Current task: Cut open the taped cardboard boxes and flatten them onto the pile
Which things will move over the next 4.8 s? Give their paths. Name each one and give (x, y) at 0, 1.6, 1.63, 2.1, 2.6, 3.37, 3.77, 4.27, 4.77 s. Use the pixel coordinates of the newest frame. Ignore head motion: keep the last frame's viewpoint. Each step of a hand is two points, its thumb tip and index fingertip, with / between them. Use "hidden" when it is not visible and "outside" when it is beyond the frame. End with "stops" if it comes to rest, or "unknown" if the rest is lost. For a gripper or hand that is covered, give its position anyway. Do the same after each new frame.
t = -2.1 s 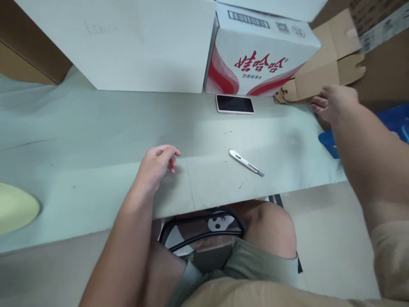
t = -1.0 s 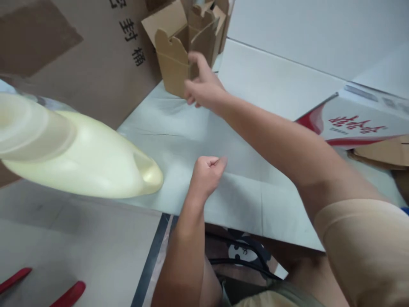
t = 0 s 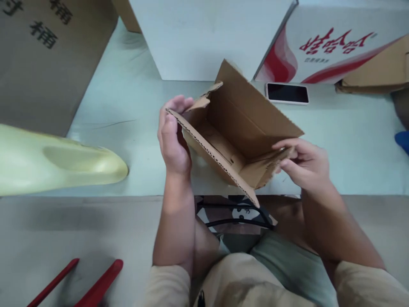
small taped cardboard box: (233, 132) (249, 144) (249, 144) (228, 152) (244, 126) (243, 121) (247, 128) (253, 130) (257, 131)
white utility knife: (303, 154) (303, 154) (303, 154) (303, 154) (303, 154) (303, 154) (303, 154) (296, 149) (290, 145)
left hand: (159, 108)/(182, 103) (231, 130)/(231, 130) (231, 130)/(231, 130) (208, 138)/(207, 131) (192, 118)/(214, 128) (213, 126)/(221, 130) (219, 126)/(218, 130) (240, 136)/(246, 136) (248, 138)/(248, 139)
right hand: (274, 159)/(275, 149) (292, 152)/(260, 149) (293, 153)/(260, 148) (258, 194)/(250, 150) (278, 181)/(288, 159) (282, 161)/(277, 126) (277, 158)/(260, 136) (280, 149)/(268, 136) (282, 146)/(282, 145)

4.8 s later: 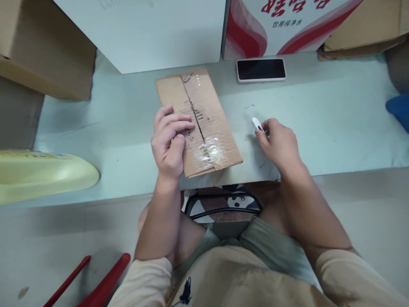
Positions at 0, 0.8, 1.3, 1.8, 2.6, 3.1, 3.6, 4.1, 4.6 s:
white utility knife: (262, 130) (284, 145) (272, 179) (255, 194) (245, 204) (249, 209) (256, 214) (262, 221) (264, 220)
right hand: (255, 132)/(258, 131) (272, 126)/(290, 146) (228, 165)/(227, 166) (220, 168)/(217, 165) (224, 171)/(224, 182) (225, 175)/(226, 181) (231, 178)/(232, 193) (232, 183)/(235, 197) (237, 182)/(238, 196)

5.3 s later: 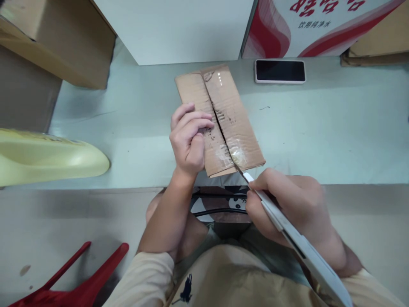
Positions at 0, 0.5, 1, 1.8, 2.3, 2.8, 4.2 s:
small taped cardboard box: (219, 119) (221, 118) (222, 118) (192, 104) (198, 104) (223, 109) (229, 106)
white utility knife: (294, 237) (318, 239) (346, 161) (279, 152) stops
left hand: (199, 131)/(214, 130) (205, 128)/(214, 128) (205, 127)/(214, 129) (165, 109)/(165, 111) (160, 95)/(169, 103) (172, 114)/(167, 103) (163, 112)/(169, 98)
right hand: (262, 191)/(265, 208) (271, 197)/(278, 203) (399, 156)/(383, 166) (237, 156)/(234, 155) (238, 153)/(232, 126) (267, 136)/(269, 106) (282, 129)/(266, 125)

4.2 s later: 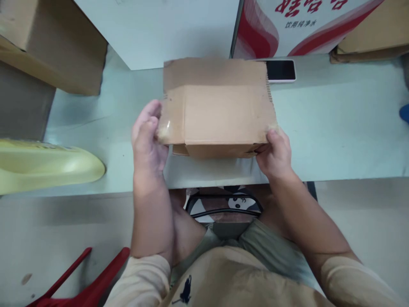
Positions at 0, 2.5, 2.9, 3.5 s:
small taped cardboard box: (217, 108) (176, 100) (186, 79) (187, 65)
right hand: (271, 128)/(257, 125) (276, 123)/(278, 111) (286, 122)/(261, 123) (253, 135)/(255, 152)

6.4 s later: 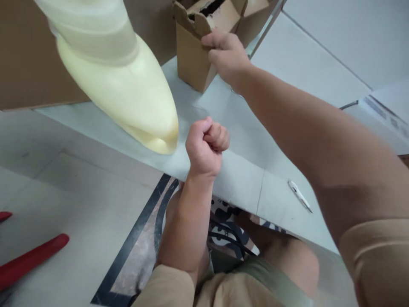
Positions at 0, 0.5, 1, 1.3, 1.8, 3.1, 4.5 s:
cardboard box with torn, tabbed flaps: (233, 91) (259, 130) (266, 163) (251, 171) (249, 183) (261, 176) (288, 131)
left hand: (203, 107)/(199, 144) (270, 133)/(270, 148) (322, 147)/(287, 127) (327, 151)/(293, 135) (299, 142)/(287, 155) (297, 157)/(301, 146) unknown

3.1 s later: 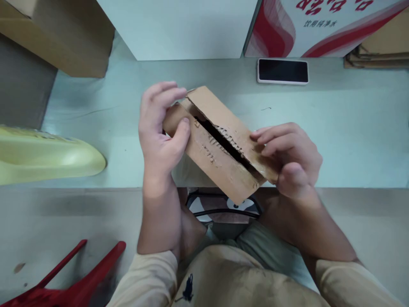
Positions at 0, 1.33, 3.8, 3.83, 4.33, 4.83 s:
white utility knife: (264, 142) (264, 142) (277, 206) (273, 204) (255, 207) (253, 207)
right hand: (279, 167)/(258, 162) (241, 197)/(246, 154) (255, 205)/(251, 223) (254, 207)/(251, 224) (234, 219)/(235, 227) (234, 211)/(236, 226)

